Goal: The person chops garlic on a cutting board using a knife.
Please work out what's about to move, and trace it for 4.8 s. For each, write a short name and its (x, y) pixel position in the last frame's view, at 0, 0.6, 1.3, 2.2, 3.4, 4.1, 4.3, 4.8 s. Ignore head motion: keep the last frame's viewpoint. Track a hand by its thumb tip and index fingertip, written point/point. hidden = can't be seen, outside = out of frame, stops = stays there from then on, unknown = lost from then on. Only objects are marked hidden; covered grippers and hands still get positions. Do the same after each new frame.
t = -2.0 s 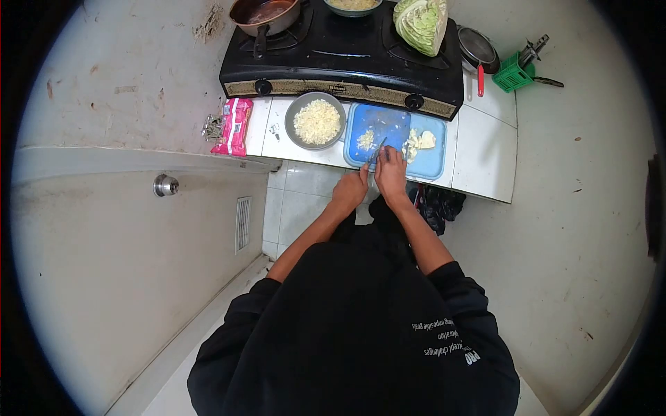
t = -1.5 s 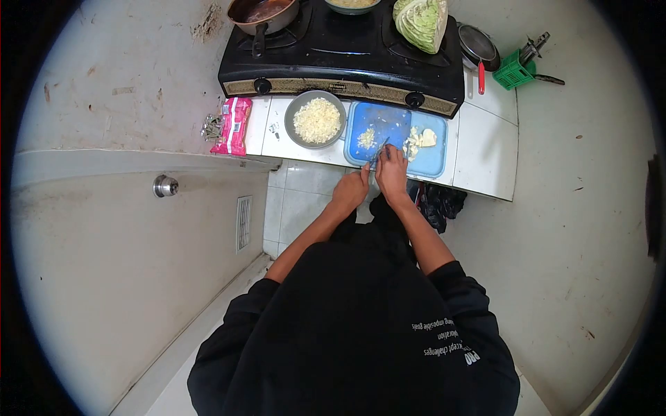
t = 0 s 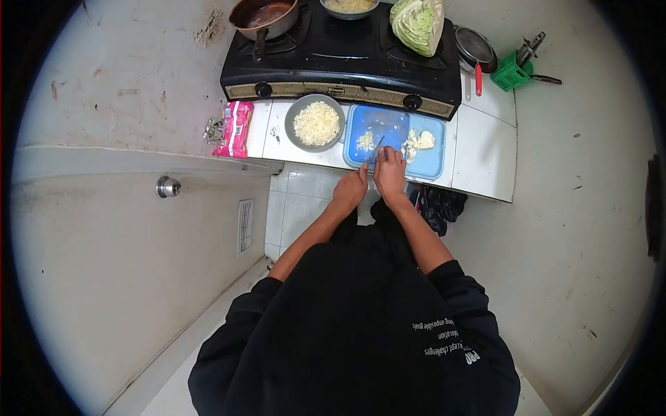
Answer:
small garlic slice: hidden hidden hidden (414, 132) (378, 147) stops
right hand: (378, 160)/(381, 152) (378, 161)/(381, 153) (385, 159)/(385, 151) (416, 137)/(415, 124) (380, 155)/(382, 146) (383, 156)/(382, 147) (380, 159)/(382, 149) (378, 161)/(381, 151)

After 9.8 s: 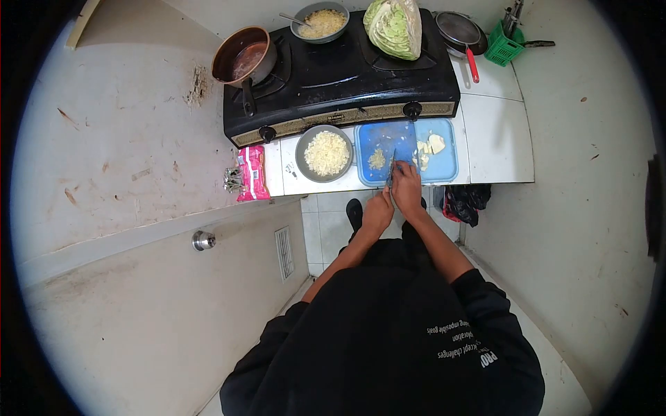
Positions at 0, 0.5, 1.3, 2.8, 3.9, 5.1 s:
left hand: (387, 188)/(384, 199) (380, 188)/(377, 199) (388, 188)/(384, 199) (387, 189)/(385, 198) (384, 181)/(383, 192) (376, 183)/(370, 191)

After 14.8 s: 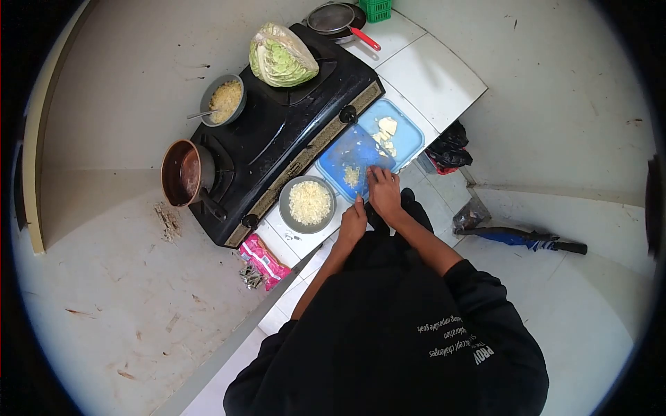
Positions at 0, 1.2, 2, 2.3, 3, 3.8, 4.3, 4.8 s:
pale garlic sliver: hidden hidden hidden hidden (380, 147) (370, 157) stops
right hand: (371, 182)/(370, 169) (372, 181)/(370, 172) (372, 183)/(370, 170) (371, 183)/(370, 170) (385, 157)/(381, 147) (374, 164)/(371, 157) (370, 163)/(366, 156) (372, 166)/(368, 162)

